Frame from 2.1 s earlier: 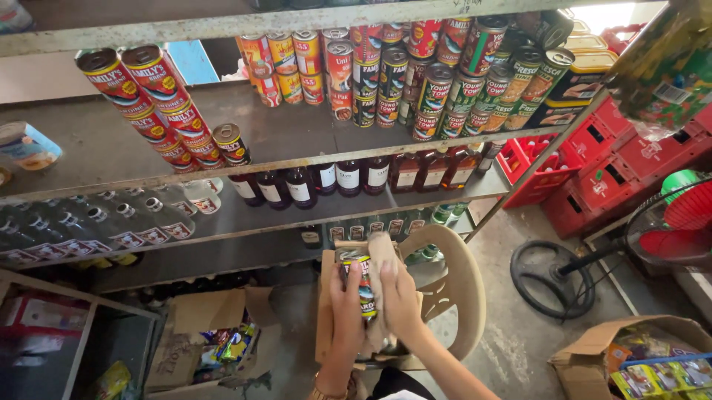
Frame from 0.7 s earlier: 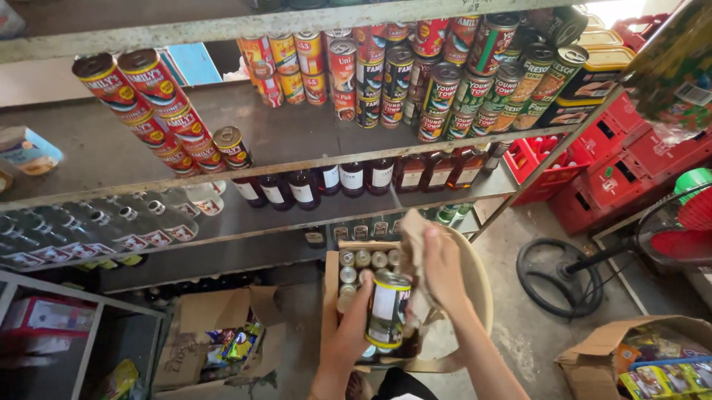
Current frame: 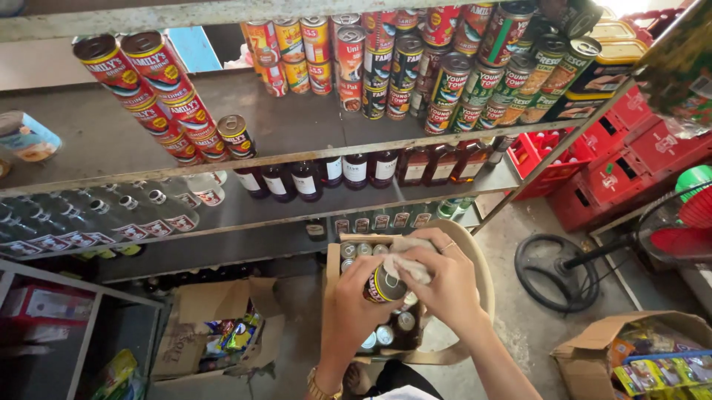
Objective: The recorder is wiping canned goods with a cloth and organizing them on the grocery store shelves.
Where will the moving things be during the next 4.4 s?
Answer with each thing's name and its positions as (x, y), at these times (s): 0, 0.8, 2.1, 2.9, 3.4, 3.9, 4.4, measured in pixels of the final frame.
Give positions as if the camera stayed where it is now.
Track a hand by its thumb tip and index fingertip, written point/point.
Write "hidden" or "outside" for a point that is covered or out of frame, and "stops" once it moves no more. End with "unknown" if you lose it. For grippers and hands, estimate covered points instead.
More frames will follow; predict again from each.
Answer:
black Family's sardine can: (382, 284) (378, 277) (369, 273) (363, 259) (367, 260) (320, 229) (250, 147)
beige wiping cloth: (408, 262) (407, 260) (390, 276) (422, 238) (398, 288) (347, 265) (298, 198)
left hand: (404, 298)/(388, 257) (400, 289)/(382, 253) (381, 290)/(357, 252) (376, 271)/(349, 237) (376, 260)/(345, 236) (285, 218)/(312, 212) (261, 161)/(237, 143)
right hand: (399, 269)/(402, 256) (395, 268)/(400, 252) (392, 298)/(374, 286) (412, 248)/(416, 222) (385, 244)/(374, 221) (335, 241)/(329, 223) (274, 177)/(262, 139)

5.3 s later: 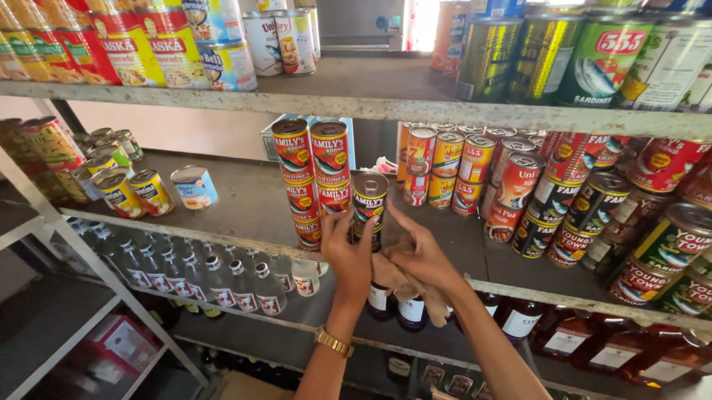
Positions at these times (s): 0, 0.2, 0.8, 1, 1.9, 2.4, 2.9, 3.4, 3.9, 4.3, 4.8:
black Family's sardine can: (597, 201) (597, 201) (597, 201) (597, 201) (584, 201) (584, 203) (572, 220) (589, 227) (598, 232) (587, 235) (587, 229)
beige wiping cloth: (406, 286) (403, 286) (408, 293) (459, 297) (605, 327) (598, 318) (598, 331) (619, 355) (641, 345) (618, 344) (591, 348)
orange Young Town can: (570, 243) (570, 243) (570, 243) (570, 243) hidden hidden hidden (585, 268) (594, 273) (602, 278) (588, 276)
left hand: (372, 220)/(352, 206) (368, 222)/(348, 205) (368, 225)/(352, 211) (404, 228)/(392, 218) (636, 234)/(574, 198) (617, 228)/(572, 201) (589, 241)/(569, 200) (595, 248)/(572, 209) (649, 247)/(609, 209) (631, 244)/(597, 210) (634, 238)/(595, 202)
right hand: (389, 255)/(387, 201) (385, 257)/(382, 202) (389, 268)/(388, 214) (456, 267)/(459, 221) (582, 247)/(616, 212) (585, 261)/(622, 213) (586, 276)/(633, 218) (592, 294)/(648, 230) (662, 315)/(680, 274) (614, 295)/(629, 242) (579, 285)/(603, 246)

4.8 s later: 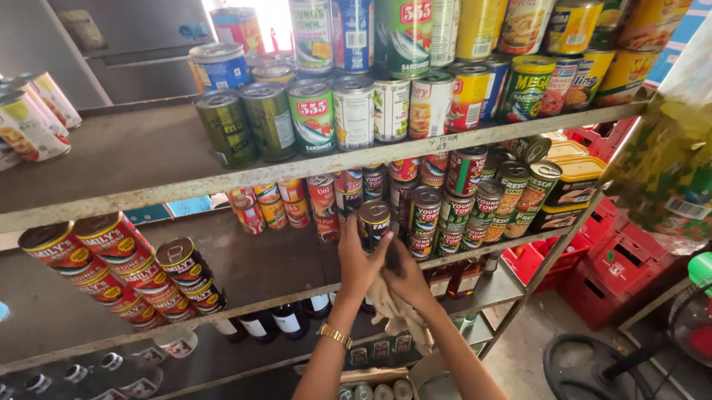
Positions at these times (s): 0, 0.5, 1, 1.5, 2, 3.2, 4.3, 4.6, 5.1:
black Family's sardine can: (375, 224) (369, 223) (374, 224) (346, 274) (373, 391) outside outside outside outside
beige wiping cloth: (397, 312) (379, 300) (385, 307) (412, 295) (394, 376) outside outside outside outside
orange Young Town can: (392, 254) (386, 254) (380, 253) (374, 252) stops
left hand: (390, 232)/(363, 211) (385, 232)/(358, 209) (389, 231)/(359, 209) (365, 279)/(339, 259) (406, 394)/(380, 357) outside outside outside outside/(371, 399)
right hand: (381, 268)/(390, 233) (375, 265)/(383, 243) (372, 266)/(380, 244) (417, 261)/(421, 256) (394, 396)/(398, 375) outside outside outside outside

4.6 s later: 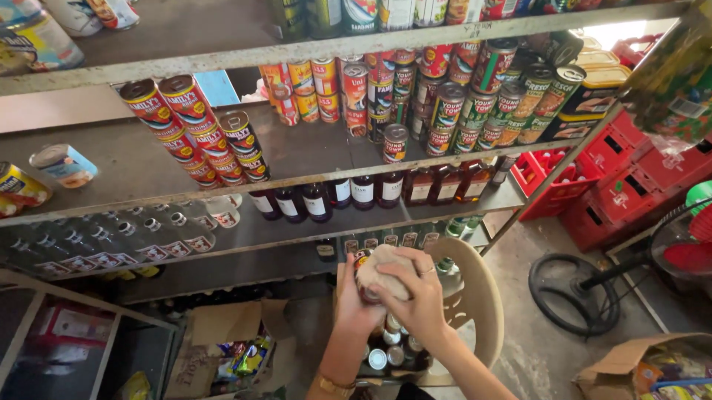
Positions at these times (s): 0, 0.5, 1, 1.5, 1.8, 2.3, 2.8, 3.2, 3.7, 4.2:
black Family's sardine can: (366, 274) (369, 271) (369, 270) (376, 272) (369, 279) (375, 289) (382, 286) stops
beige wiping cloth: (386, 272) (392, 284) (391, 294) (395, 283) (435, 267) (385, 271) (379, 275) (407, 266) (388, 276) (409, 293)
left hand: (350, 254)/(386, 251) (354, 252)/(383, 252) (350, 254)/(365, 256) (363, 262)/(384, 259) (346, 263)/(364, 257) (365, 270)/(378, 268) (354, 275)/(357, 260) (358, 268)/(379, 266) (378, 261)/(376, 243) (386, 267)/(386, 263)
right hand: (375, 288)/(382, 268) (399, 309)/(387, 294) (395, 312)/(378, 300) (394, 296)/(387, 287) (437, 270)/(431, 253) (380, 259)/(375, 240) (375, 292)/(378, 254) (407, 251)/(398, 243) (377, 289)/(386, 239) (418, 252)/(400, 245)

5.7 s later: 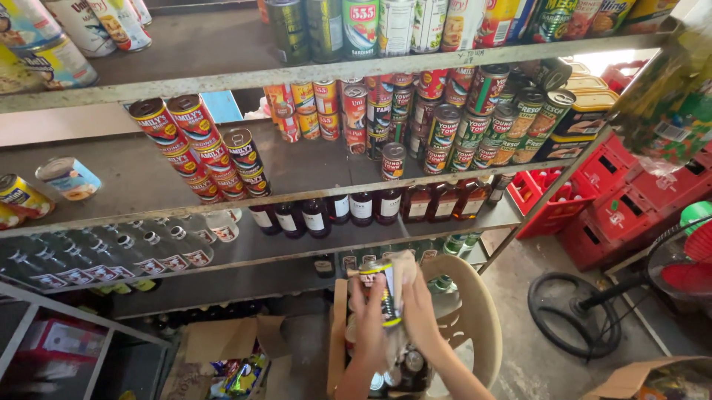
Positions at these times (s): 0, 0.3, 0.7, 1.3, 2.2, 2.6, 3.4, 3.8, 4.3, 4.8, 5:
black Family's sardine can: (380, 293) (369, 277) (386, 304) (373, 303) (377, 308) (381, 309) (383, 312) (383, 313) (359, 295) stops
beige wiping cloth: (403, 294) (383, 289) (393, 270) (392, 310) (404, 309) (401, 310) (366, 293) (391, 283) (385, 293) (392, 300) (383, 301)
left hand: (374, 278)/(370, 265) (364, 278)/(372, 272) (355, 289)/(378, 282) (399, 315)/(382, 281) (386, 319)/(374, 290) (389, 325)/(379, 291) (359, 300)/(350, 273) (366, 291)/(380, 293) (339, 279)/(356, 270) (339, 276)/(359, 270) (348, 285)/(366, 278)
right hand: (408, 276)/(400, 263) (382, 298)/(392, 263) (397, 261)/(379, 268) (398, 323)/(392, 304) (400, 306)/(404, 294) (388, 313)/(394, 304) (372, 305)/(371, 280) (394, 266)/(384, 258) (386, 300)/(385, 279) (390, 315)/(382, 294) (386, 308)/(380, 288)

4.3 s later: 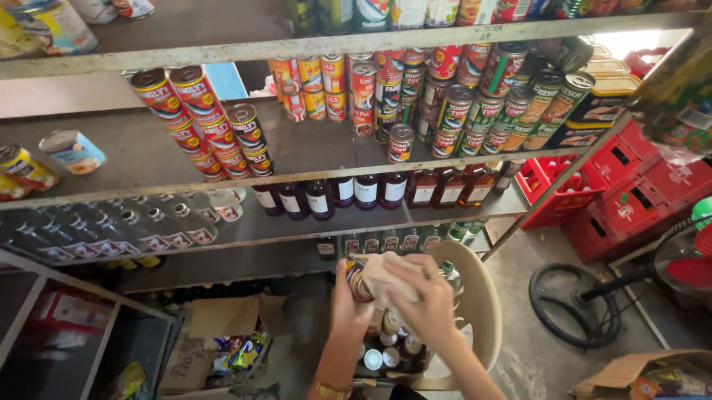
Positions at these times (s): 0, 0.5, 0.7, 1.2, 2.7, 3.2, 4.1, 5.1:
black Family's sardine can: (360, 279) (362, 277) (361, 276) (364, 274) (361, 281) (371, 284) (373, 263) (383, 287)
beige wiping cloth: (388, 278) (394, 286) (385, 286) (396, 286) (382, 286) (390, 276) (379, 280) (402, 273)
left hand: (341, 263)/(358, 255) (342, 259)/(361, 255) (349, 269)/(368, 263) (363, 271)/(372, 265) (381, 299)/(332, 261) (341, 273)/(364, 261) (351, 263)/(371, 264) (403, 296)/(385, 269)
right hand: (389, 285)/(388, 264) (392, 300)/(385, 279) (388, 293)/(383, 273) (392, 295)/(390, 276) (387, 272)/(380, 251) (393, 258)/(374, 265) (381, 284)/(396, 248) (403, 274)/(409, 261)

